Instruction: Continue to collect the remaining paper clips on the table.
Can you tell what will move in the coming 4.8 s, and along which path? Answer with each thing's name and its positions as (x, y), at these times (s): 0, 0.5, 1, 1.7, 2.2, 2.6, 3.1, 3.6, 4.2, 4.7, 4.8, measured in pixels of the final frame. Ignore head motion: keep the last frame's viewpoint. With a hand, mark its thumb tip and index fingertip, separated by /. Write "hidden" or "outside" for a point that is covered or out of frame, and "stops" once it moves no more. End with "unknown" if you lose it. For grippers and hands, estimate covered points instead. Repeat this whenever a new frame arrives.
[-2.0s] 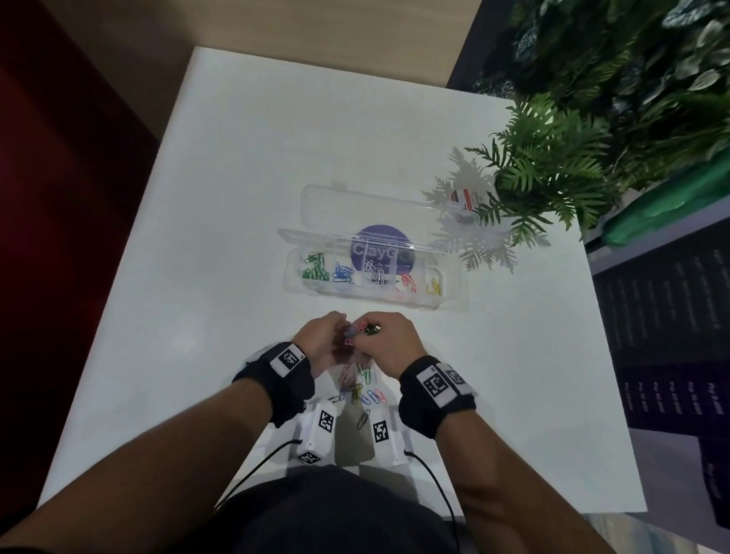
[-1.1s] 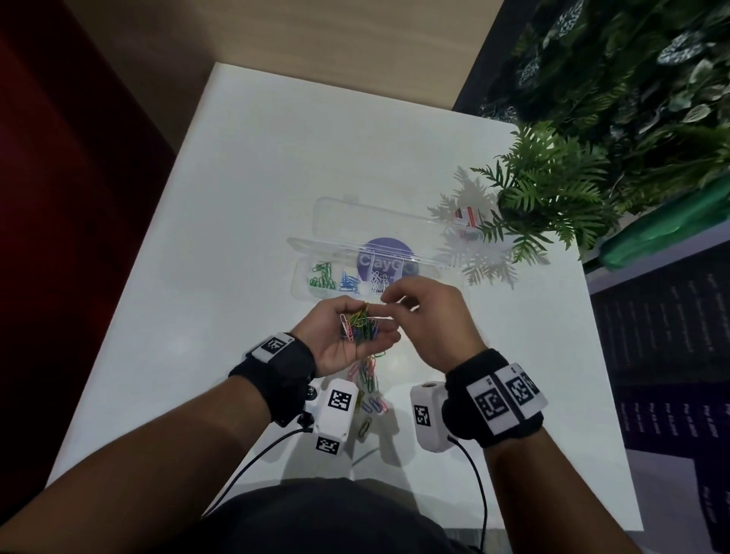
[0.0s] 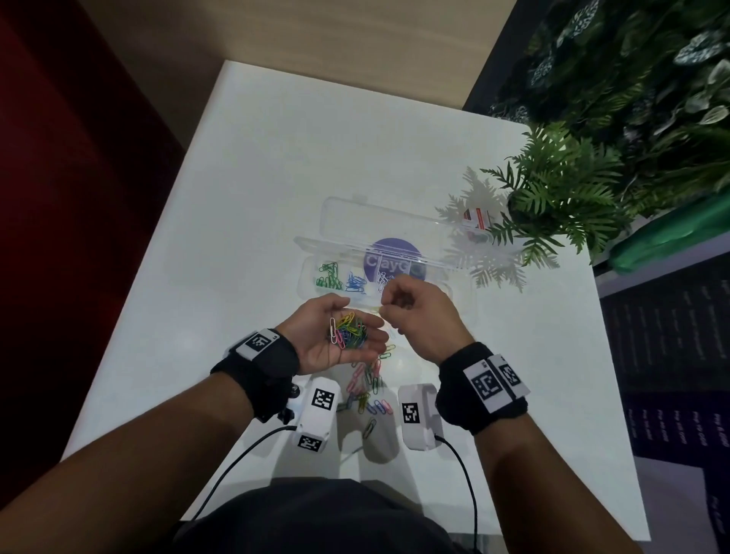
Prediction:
bunch of colored paper clips: (348, 331) (347, 341) (351, 336) (357, 316) (359, 309) (361, 306) (351, 315) (362, 315) (362, 312) stops
yellow paper clip: hidden hidden hidden (442, 274) (444, 295) hidden hidden hidden hidden hidden hidden
left hand: (353, 301)/(384, 329) (342, 275)/(383, 337) (349, 274)/(385, 337) (363, 275)/(392, 309) (354, 268)/(387, 296) (357, 276)/(392, 285) (351, 279)/(377, 295) (365, 283)/(381, 294) (362, 280)/(394, 293) (350, 269)/(388, 286) (351, 270)/(390, 287)
right hand: (383, 310)/(384, 309) (352, 323)/(346, 324) (367, 320)/(369, 325) (451, 278)/(449, 286) (468, 286)/(459, 284) (398, 300)/(387, 293) (368, 300)/(354, 300) (385, 293)/(386, 296) (419, 281)/(418, 280) (435, 280)/(433, 278) (403, 287)/(399, 282)

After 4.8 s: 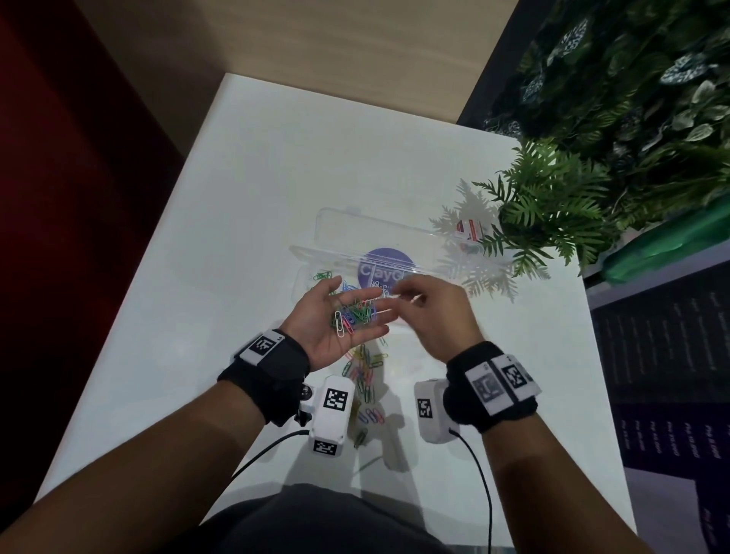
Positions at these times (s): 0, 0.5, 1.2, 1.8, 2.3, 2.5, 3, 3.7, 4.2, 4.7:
bunch of colored paper clips: (354, 316) (347, 324) (330, 314) (273, 312) (300, 310) (304, 313) (305, 323) (304, 317) (310, 318) (319, 314)
left hand: (344, 280)/(382, 296) (344, 285)/(382, 299) (325, 282)/(360, 294) (265, 284)/(301, 291) (293, 281)/(333, 288) (299, 283)/(339, 290) (302, 294)/(339, 302) (302, 287)/(334, 295) (313, 290)/(343, 295) (319, 281)/(352, 291)
right hand: (394, 297)/(390, 292) (364, 319)/(349, 311) (370, 288)/(368, 288) (328, 274)/(328, 272) (318, 304)/(310, 301) (321, 312)/(311, 302) (335, 306)/(332, 306) (325, 290)/(319, 284) (333, 304)/(337, 305) (397, 272)/(394, 277)

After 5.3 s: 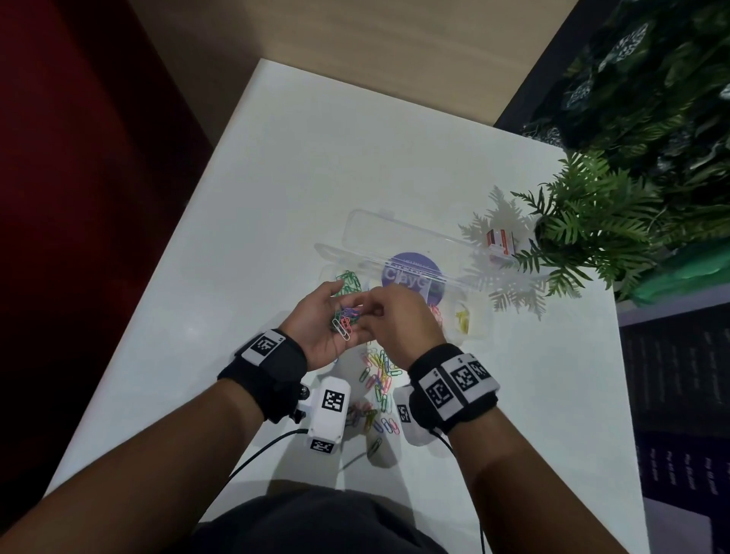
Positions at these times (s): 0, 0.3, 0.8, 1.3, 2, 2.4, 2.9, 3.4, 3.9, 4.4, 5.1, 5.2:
bunch of colored paper clips: (344, 321) (347, 322) (341, 329) (337, 321) (316, 318) (330, 325) (329, 322) (329, 315) (324, 313) (343, 320) (360, 320) (358, 320)
left hand: (346, 284)/(383, 300) (338, 276)/(384, 299) (323, 269)/(382, 307) (329, 272)/(374, 302) (300, 275)/(346, 301) (301, 267)/(364, 308) (304, 265)/(366, 306) (299, 262)/(357, 299) (295, 264)/(355, 296) (324, 270)/(384, 306) (338, 270)/(391, 307) (336, 271)/(385, 306)
right hand: (362, 318)/(361, 319) (368, 306)/(354, 305) (353, 317)/(351, 324) (363, 283)/(361, 289) (352, 269)/(344, 262) (319, 302)/(320, 300) (327, 292)/(327, 296) (354, 266)/(344, 265) (337, 307)/(332, 301) (351, 334)/(351, 336) (388, 311)/(385, 313) (408, 294)/(406, 294)

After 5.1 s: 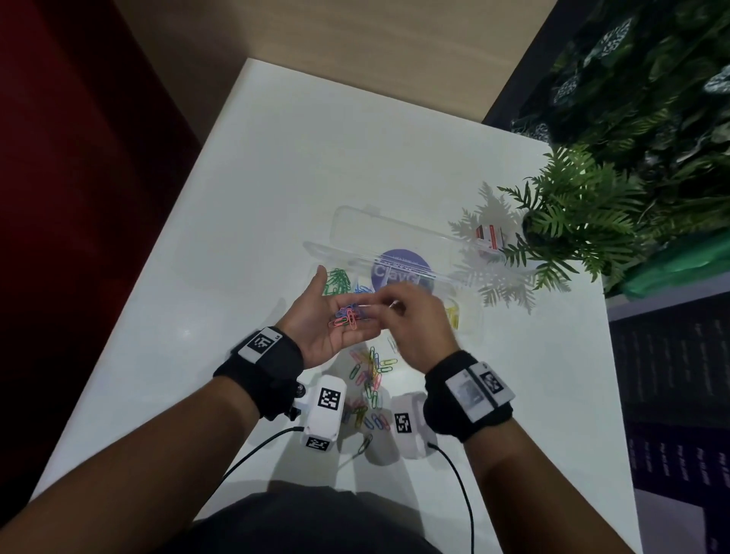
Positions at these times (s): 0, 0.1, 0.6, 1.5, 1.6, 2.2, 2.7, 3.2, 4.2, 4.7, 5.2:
bunch of colored paper clips: (347, 316) (345, 316) (344, 315) (351, 333) (354, 333) (368, 331) (370, 318) (367, 315) (320, 307) (313, 306) (321, 316)
left hand: (324, 266)/(378, 303) (322, 268)/(372, 302) (321, 265)/(379, 298) (334, 270)/(392, 309) (334, 270)/(390, 310) (346, 275)/(410, 321) (343, 267)/(396, 302) (338, 265)/(400, 300) (278, 261)/(340, 293) (308, 282)/(340, 292) (320, 298)/(340, 302)
right hand: (374, 306)/(371, 309) (394, 290)/(392, 289) (362, 313)/(349, 308) (369, 336)/(342, 327) (367, 343)/(346, 330) (385, 331)/(386, 332) (444, 299)/(442, 294) (388, 317)/(378, 313) (346, 260)/(342, 259) (320, 308)/(307, 300) (333, 318)/(327, 313)

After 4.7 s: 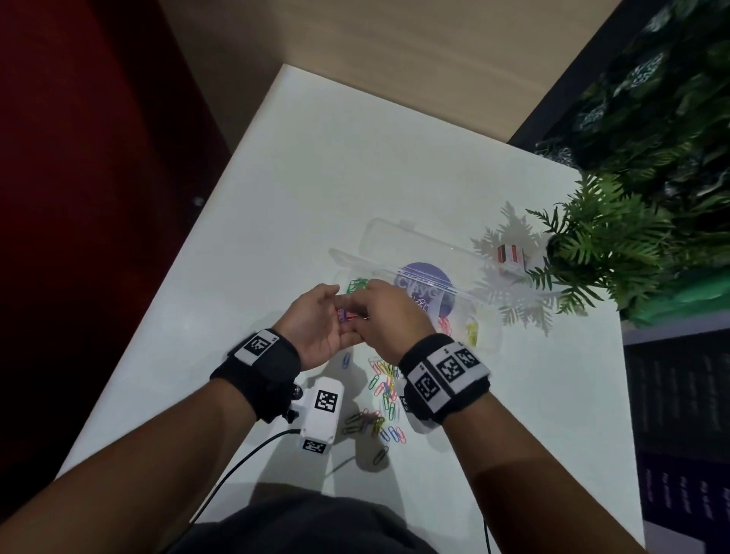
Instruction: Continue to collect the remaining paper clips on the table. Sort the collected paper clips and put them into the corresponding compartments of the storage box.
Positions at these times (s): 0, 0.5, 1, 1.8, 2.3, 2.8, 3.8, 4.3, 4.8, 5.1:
bunch of colored paper clips: (343, 315) (352, 326) (373, 332) (388, 335) (395, 325) (391, 327) hidden hidden hidden hidden
left hand: (340, 291)/(371, 303) (351, 308)/(371, 313) (372, 315)/(393, 322) (385, 316)/(419, 329) (386, 304)/(417, 316) (390, 290)/(423, 318) (352, 318)/(360, 319) (361, 376)/(386, 351) (358, 408)/(368, 371) (341, 425)/(343, 365)
right hand: (352, 318)/(339, 309) (364, 329)/(357, 323) (385, 335)/(376, 327) (408, 342)/(419, 350) (462, 317)/(459, 319) (410, 326)/(412, 333) (415, 321)/(408, 323) (399, 397)/(391, 376) (382, 462)/(380, 415) (399, 427)/(407, 391)

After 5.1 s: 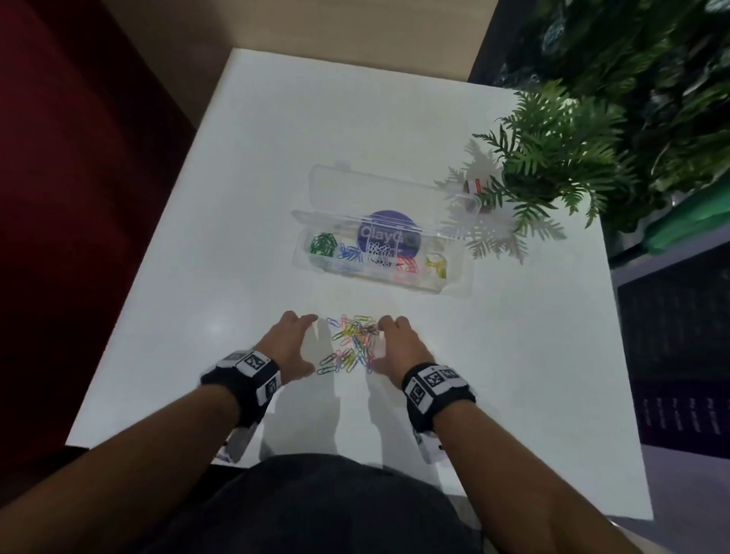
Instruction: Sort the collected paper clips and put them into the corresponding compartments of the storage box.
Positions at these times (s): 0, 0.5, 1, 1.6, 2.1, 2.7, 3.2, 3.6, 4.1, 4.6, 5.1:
pile of colored paper clips: (350, 344) (352, 335) (347, 341) (346, 332) (363, 314) (342, 296) (350, 297) (344, 301) (345, 302) (352, 288) (369, 278)
left hand: (314, 365)/(314, 314) (342, 345)/(343, 307) (347, 350)/(348, 304) (342, 334)/(347, 304) (343, 308)/(352, 312) (360, 279)/(371, 283) (361, 274)/(391, 287) (355, 277)/(375, 287) (359, 280)/(373, 288) (364, 268)/(398, 277) (379, 259)/(412, 271)
right hand: (371, 362)/(378, 329) (368, 338)/(369, 319) (351, 357)/(344, 316) (348, 340)/(342, 328) (371, 319)/(363, 315) (360, 301)/(333, 290) (373, 279)/(369, 269) (358, 297)/(354, 290) (366, 297)/(353, 291) (394, 267)/(397, 269) (394, 277)/(405, 275)

